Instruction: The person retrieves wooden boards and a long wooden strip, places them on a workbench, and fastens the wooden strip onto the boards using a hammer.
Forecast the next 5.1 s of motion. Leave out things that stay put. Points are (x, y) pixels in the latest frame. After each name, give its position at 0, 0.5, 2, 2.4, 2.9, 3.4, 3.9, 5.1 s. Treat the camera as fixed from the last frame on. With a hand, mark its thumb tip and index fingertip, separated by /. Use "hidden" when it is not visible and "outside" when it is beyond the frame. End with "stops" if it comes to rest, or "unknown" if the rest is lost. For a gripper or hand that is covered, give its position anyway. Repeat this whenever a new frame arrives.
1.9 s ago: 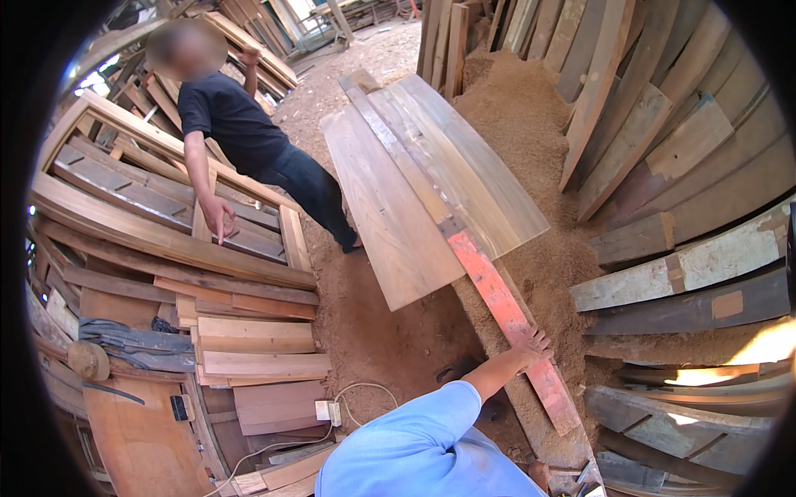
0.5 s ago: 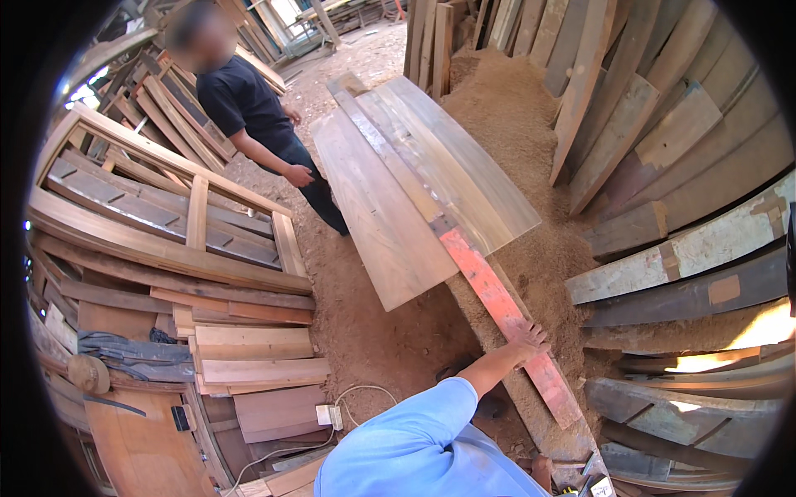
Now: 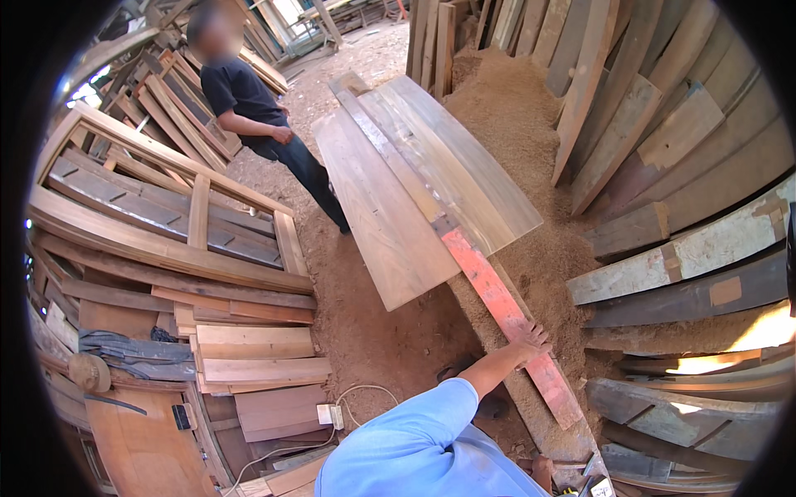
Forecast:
hammer with wooden handle: hidden hidden hidden (572, 464) (559, 390) (570, 385) (565, 411) (554, 386)

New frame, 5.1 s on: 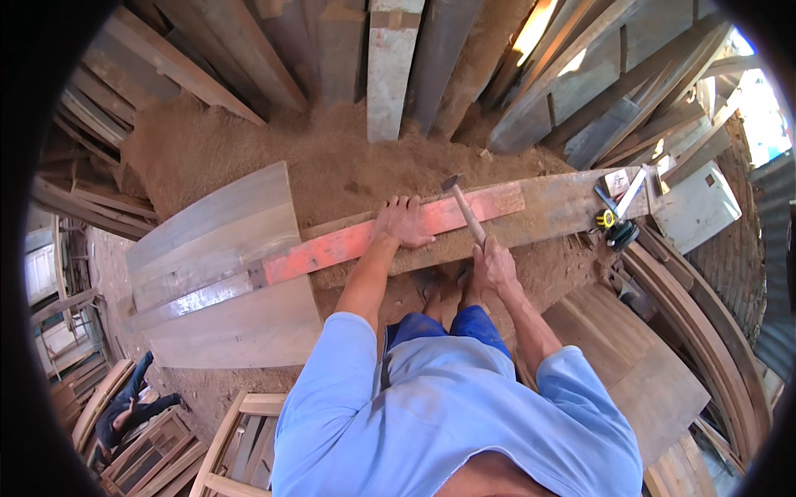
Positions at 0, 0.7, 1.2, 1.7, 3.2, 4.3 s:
hammer with wooden handle: (469, 215) (475, 206) (482, 226) (482, 214) (472, 186) (489, 176)
left hand: (429, 244)/(414, 200) (427, 244)/(411, 203) (431, 244)/(414, 196) (430, 244)/(415, 199) (418, 209)/(410, 210) (415, 205)/(407, 206)
right hand: (476, 245)/(487, 244) (476, 243)/(489, 242) (484, 254)/(491, 243) (477, 237)/(486, 221) (488, 203)/(482, 182) (493, 204)/(496, 186)

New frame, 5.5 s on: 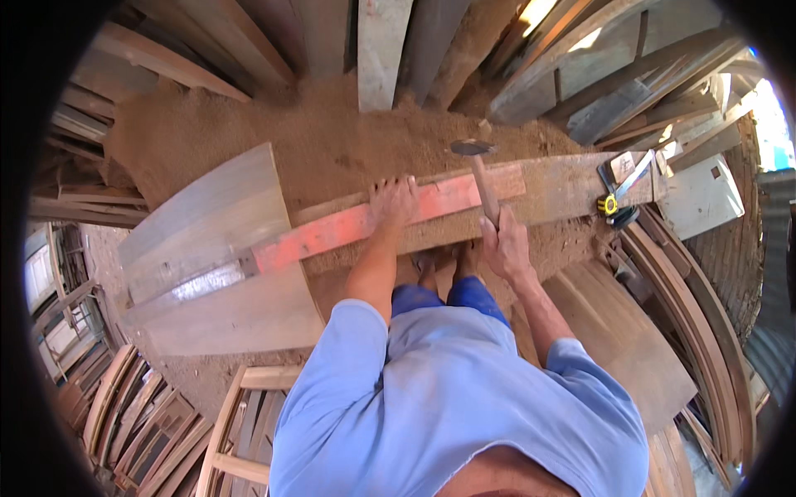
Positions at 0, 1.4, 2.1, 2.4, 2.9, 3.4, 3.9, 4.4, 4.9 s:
hammer with wooden handle: (484, 186) (463, 220) (560, 209) (563, 213) (560, 219) stops
left hand: (412, 188)/(404, 185) (409, 172)/(401, 173) (426, 222)/(407, 187) (423, 222)/(410, 186) (431, 234)/(415, 203) (412, 304)/(409, 305) (319, 324)/(329, 324) (307, 313)/(314, 321) (309, 310)/(313, 314)
right hand: (484, 229)/(494, 220) (464, 245)/(478, 242) (551, 233)/(559, 228) (552, 234)/(562, 229) (537, 205)/(543, 188) (516, 190)/(522, 168) (459, 203)/(452, 170) (463, 197)/(457, 165) (449, 204)/(455, 174)

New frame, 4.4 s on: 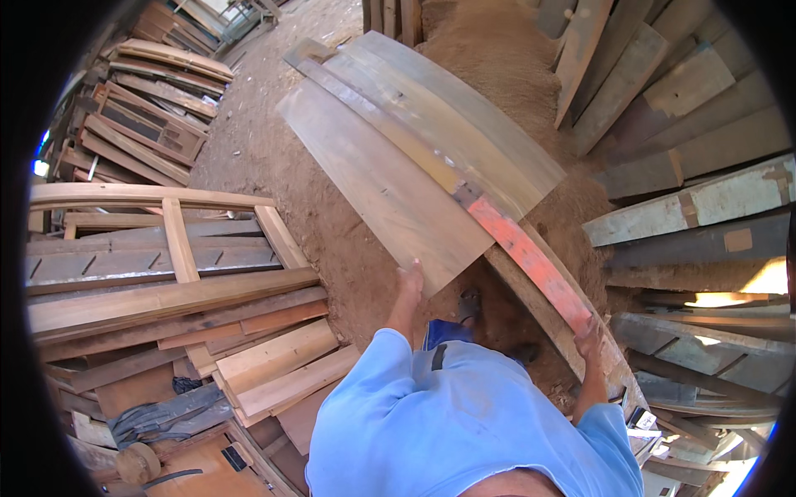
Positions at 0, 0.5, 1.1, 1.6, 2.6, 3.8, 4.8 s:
left hand: (417, 260)/(403, 267) (422, 261)/(412, 264) (422, 257)/(408, 264) (436, 265)/(416, 243) (389, 196)/(382, 177) (520, 311)/(558, 280) (529, 326)/(568, 304)
right hand: (575, 336)/(592, 318) (568, 329)/(585, 320) (571, 325)/(585, 320) (558, 286)/(575, 277) (493, 248)/(518, 234) (569, 337)/(599, 329) (571, 347)/(602, 331)

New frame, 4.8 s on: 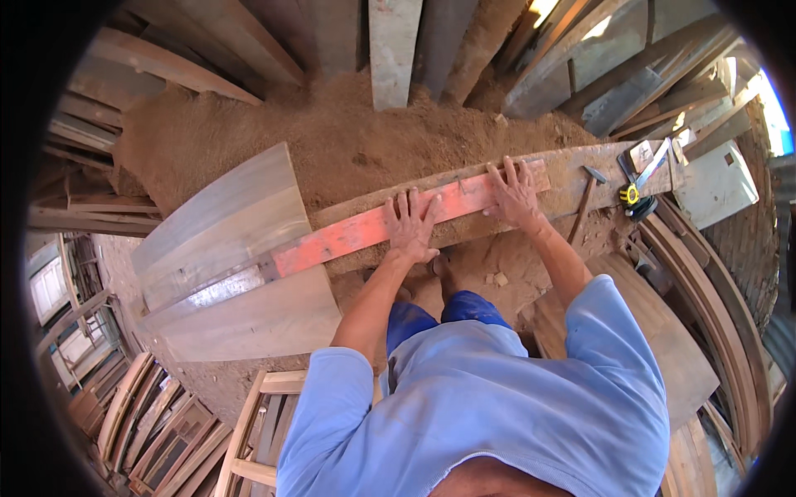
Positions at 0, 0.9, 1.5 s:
long red and grey strip: (286, 261) (291, 262) (300, 252)
left hand: (435, 251)/(434, 195) (437, 228)/(435, 190) (299, 323)/(282, 345)
right hand: (491, 209)/(494, 163) (499, 211)/(502, 171) (459, 224)/(463, 200)

